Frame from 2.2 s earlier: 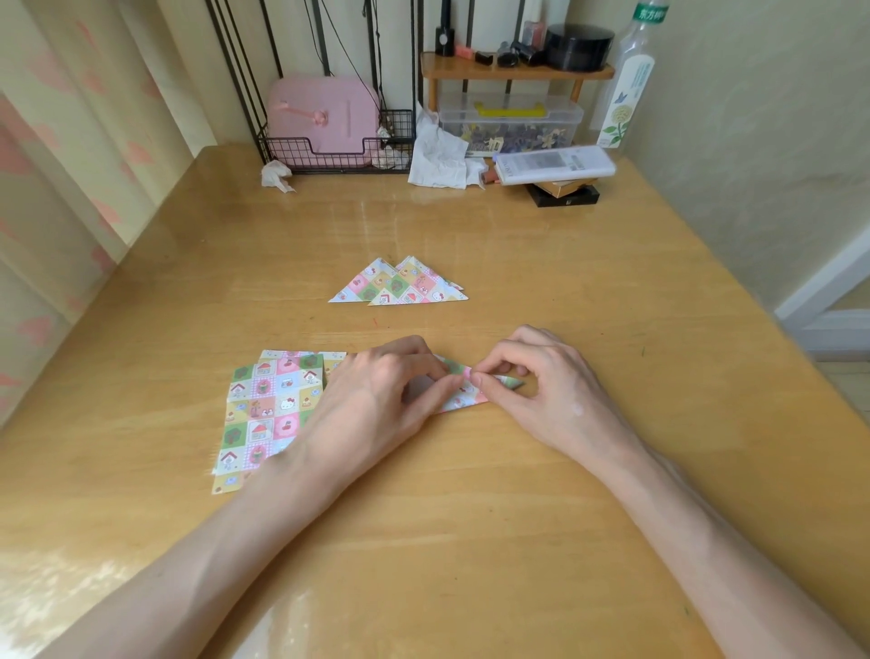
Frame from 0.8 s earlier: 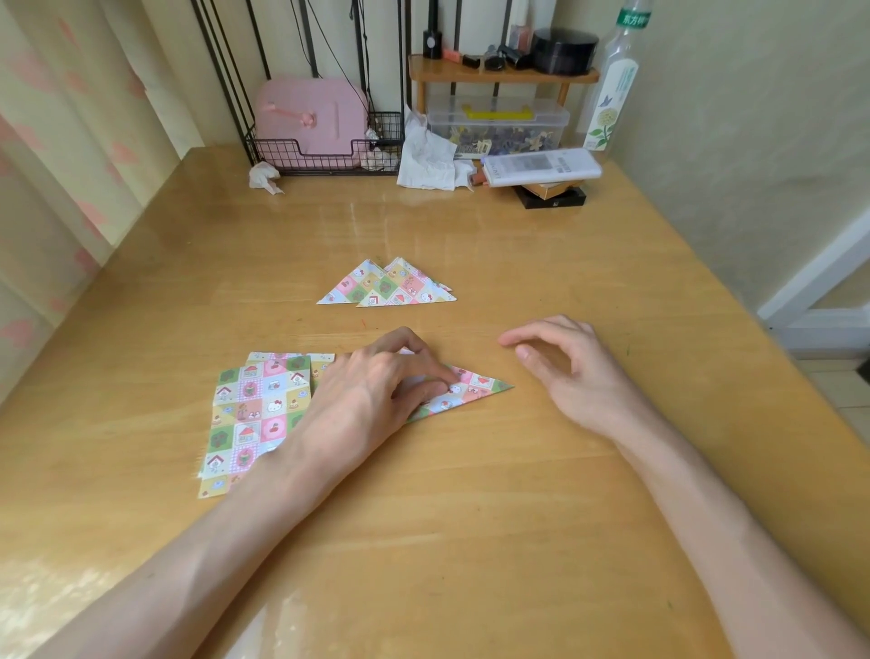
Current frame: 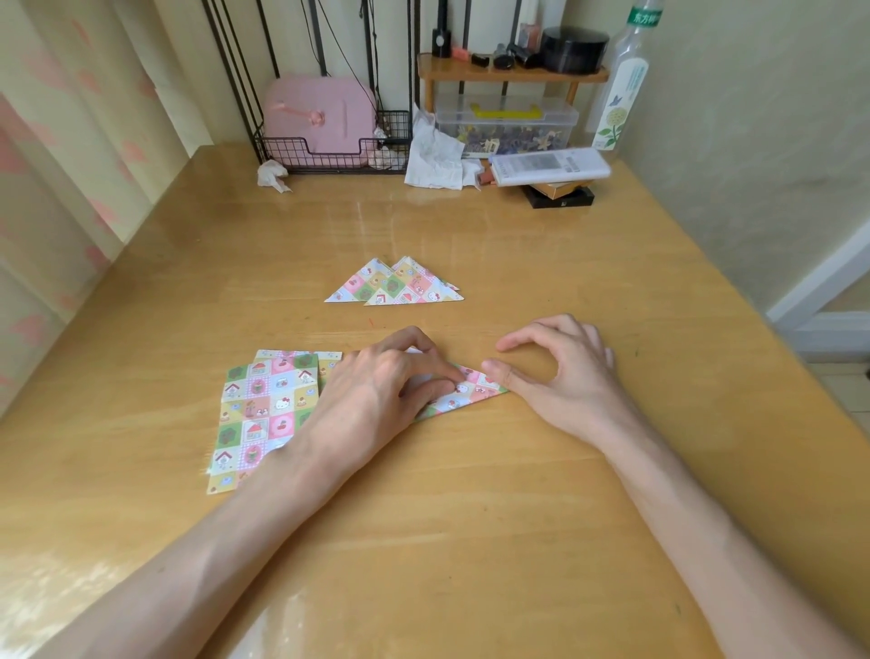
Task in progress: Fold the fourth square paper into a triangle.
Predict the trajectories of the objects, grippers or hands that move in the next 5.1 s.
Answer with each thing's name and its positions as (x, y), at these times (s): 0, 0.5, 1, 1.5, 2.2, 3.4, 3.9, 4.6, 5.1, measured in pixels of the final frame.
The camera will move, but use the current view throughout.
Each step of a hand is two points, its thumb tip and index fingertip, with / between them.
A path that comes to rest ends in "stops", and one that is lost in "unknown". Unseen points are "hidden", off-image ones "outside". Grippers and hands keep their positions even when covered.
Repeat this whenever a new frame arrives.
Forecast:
patterned origami paper sheet: (453, 389) (454, 389) (453, 390) (450, 391) (438, 390) (431, 389) (428, 389) (437, 386) (439, 388)
left hand: (454, 382)/(464, 379) (452, 382)/(462, 380) (453, 383)/(463, 379) (455, 382)/(457, 379) (438, 404)/(444, 378) (400, 458)/(432, 392) (402, 472)/(436, 395) (426, 426)/(433, 394) (437, 423)/(431, 392)
right hand: (484, 367)/(499, 349) (476, 372)/(496, 351) (470, 372)/(482, 362) (466, 382)/(476, 383) (447, 393)/(476, 381) (412, 415)/(447, 372) (394, 427)/(435, 358) (424, 407)/(455, 321) (445, 394)/(488, 307)

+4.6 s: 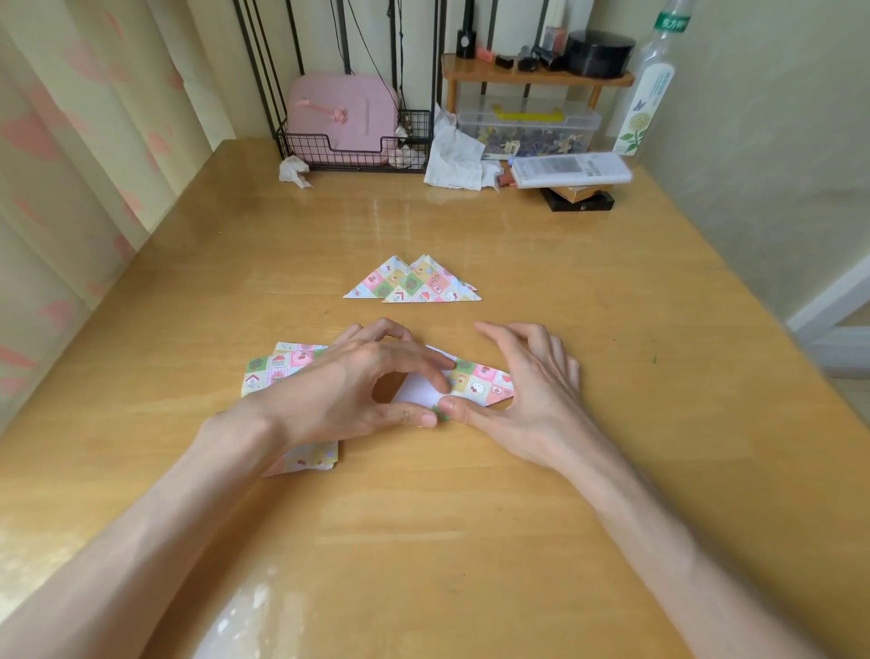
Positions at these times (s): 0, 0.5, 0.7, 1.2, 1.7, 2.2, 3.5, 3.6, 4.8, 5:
left hand: (444, 423)/(450, 392) (454, 421)/(448, 390) (453, 420)/(447, 389) (453, 420)/(447, 391) (452, 420)/(448, 391) (446, 423)/(449, 390) (432, 443)/(449, 389) (432, 447)/(450, 391) (424, 445)/(449, 390) (428, 426)/(454, 376)
right hand: (441, 405)/(474, 321) (462, 393)/(506, 307) (474, 384)/(529, 298) (498, 373)/(543, 296) (512, 372)/(536, 308) (474, 394)/(492, 339) (426, 416)/(463, 322) (424, 418)/(456, 323) (504, 378)/(506, 338) (479, 384)/(488, 362)

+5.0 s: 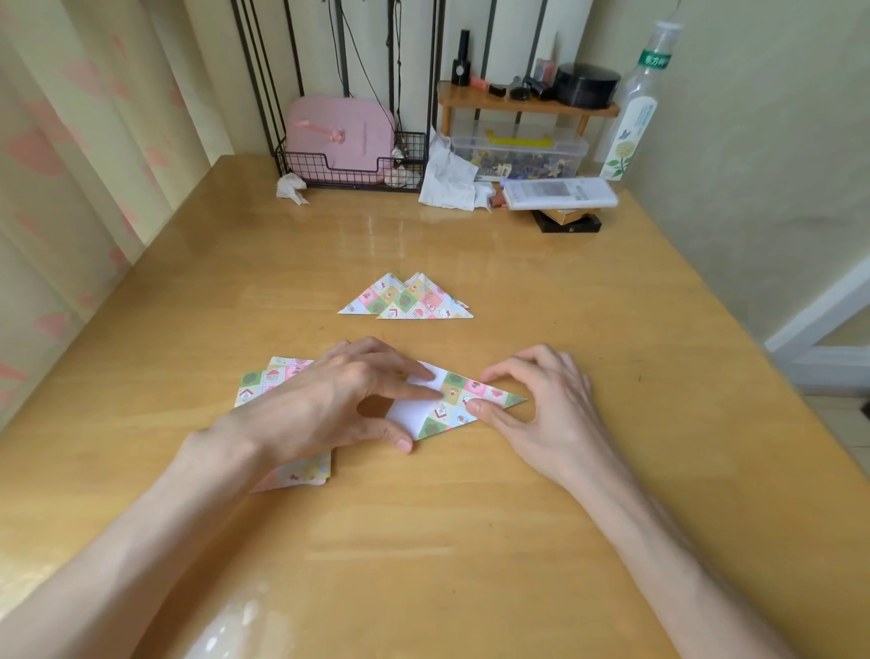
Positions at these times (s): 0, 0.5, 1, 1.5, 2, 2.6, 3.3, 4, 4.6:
left hand: (420, 443)/(447, 393) (462, 442)/(456, 427) (452, 438)/(447, 435) (462, 423)/(441, 425) (461, 422)/(435, 423) (458, 427)/(425, 426) (458, 428)/(425, 429) (459, 425)/(429, 428) (460, 429)/(425, 413)
right hand: (471, 401)/(479, 380) (461, 410)/(466, 398) (460, 425)/(465, 407) (478, 425)/(465, 406) (467, 434)/(466, 408) (458, 430)/(464, 405) (458, 432)/(459, 403) (455, 431)/(460, 404) (451, 431)/(458, 403)

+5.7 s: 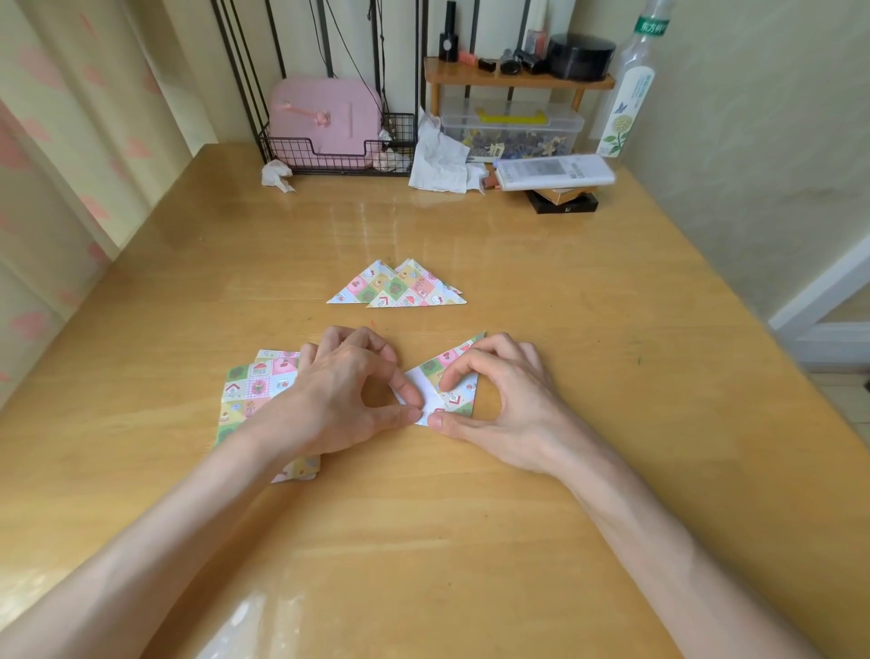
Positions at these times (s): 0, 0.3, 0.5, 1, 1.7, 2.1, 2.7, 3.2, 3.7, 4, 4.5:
left hand: (425, 414)/(419, 407) (420, 413)/(420, 410) (419, 413)/(421, 411) (369, 382)/(423, 405) (336, 389)/(420, 386) (335, 391)/(420, 390) (354, 388)/(422, 390) (371, 390)/(425, 389) (418, 399)/(429, 395) (433, 405)/(426, 387) (406, 400)/(432, 395)
right hand: (429, 421)/(441, 389) (420, 417)/(436, 389) (414, 415)/(435, 386) (403, 421)/(434, 384) (401, 413)/(433, 385) (398, 415)/(434, 386) (407, 424)/(439, 390) (432, 428)/(443, 386) (453, 391)/(456, 360) (442, 396)/(447, 356) (495, 368)/(478, 340)

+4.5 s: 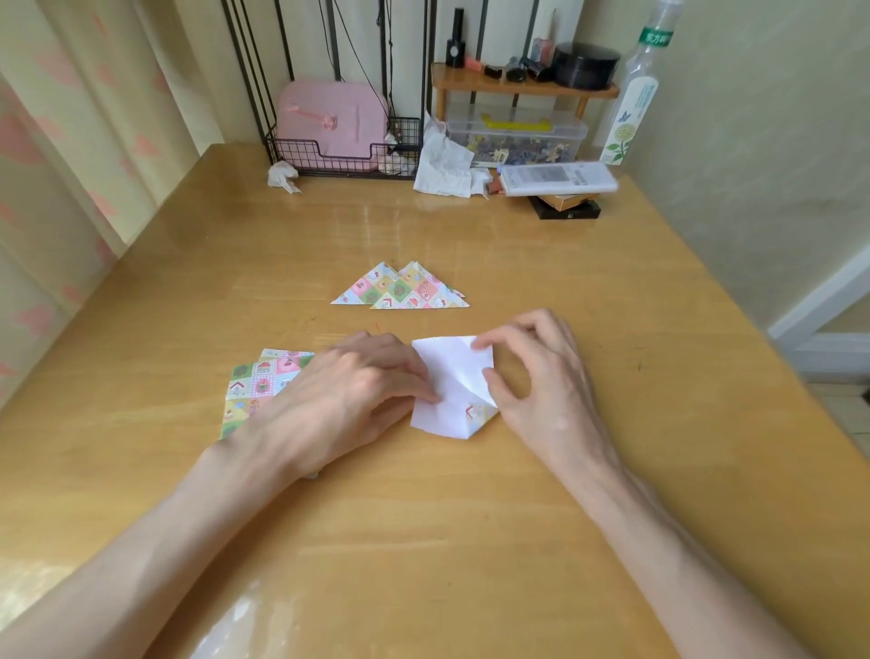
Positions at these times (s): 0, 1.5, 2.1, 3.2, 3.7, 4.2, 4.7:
patterned origami paper sheet: (451, 386) (442, 368) stops
left hand: (409, 401)/(434, 397) (430, 385)/(389, 393) (432, 381)/(387, 400) (433, 387)/(386, 400) (434, 386)/(404, 367) (435, 389)/(416, 362) (436, 390)/(453, 383)
right hand: (497, 371)/(481, 343) (469, 389)/(482, 400) (462, 384)/(484, 403) (459, 384)/(486, 403) (463, 380)/(473, 380) stops

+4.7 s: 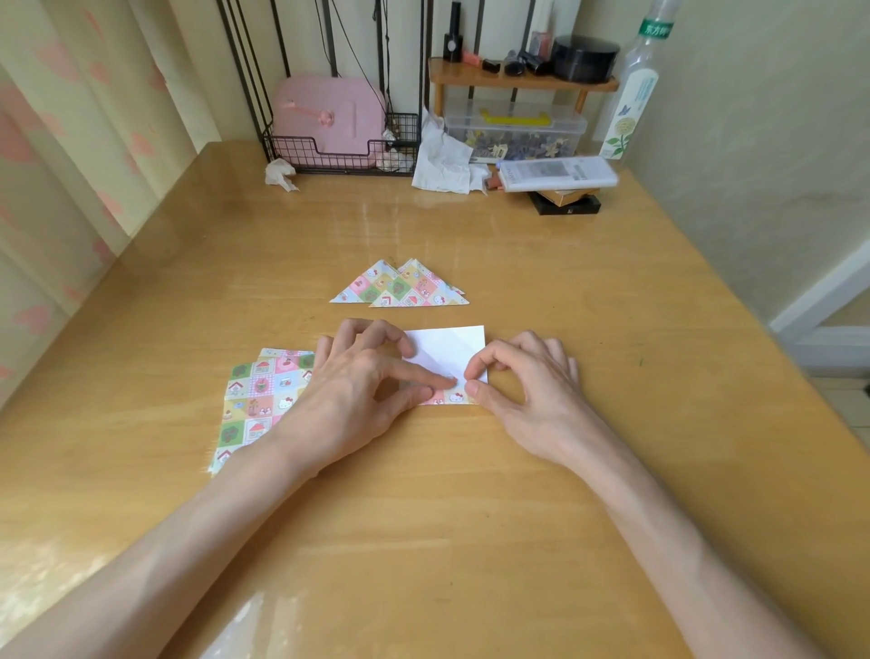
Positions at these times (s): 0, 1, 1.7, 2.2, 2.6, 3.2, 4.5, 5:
left hand: (436, 388)/(453, 381) (436, 390)/(454, 381) (437, 391)/(446, 371) (422, 394)/(417, 374) (416, 396)/(413, 372) (377, 384)/(420, 375) (366, 379)/(423, 370) (383, 381)/(421, 375)
right hand: (465, 380)/(473, 379) (456, 393)/(470, 377) (432, 395)/(465, 376) (422, 396)/(464, 376) (419, 397)/(464, 373) (414, 397)/(460, 371) (405, 396)/(453, 316) (424, 392)/(481, 305)

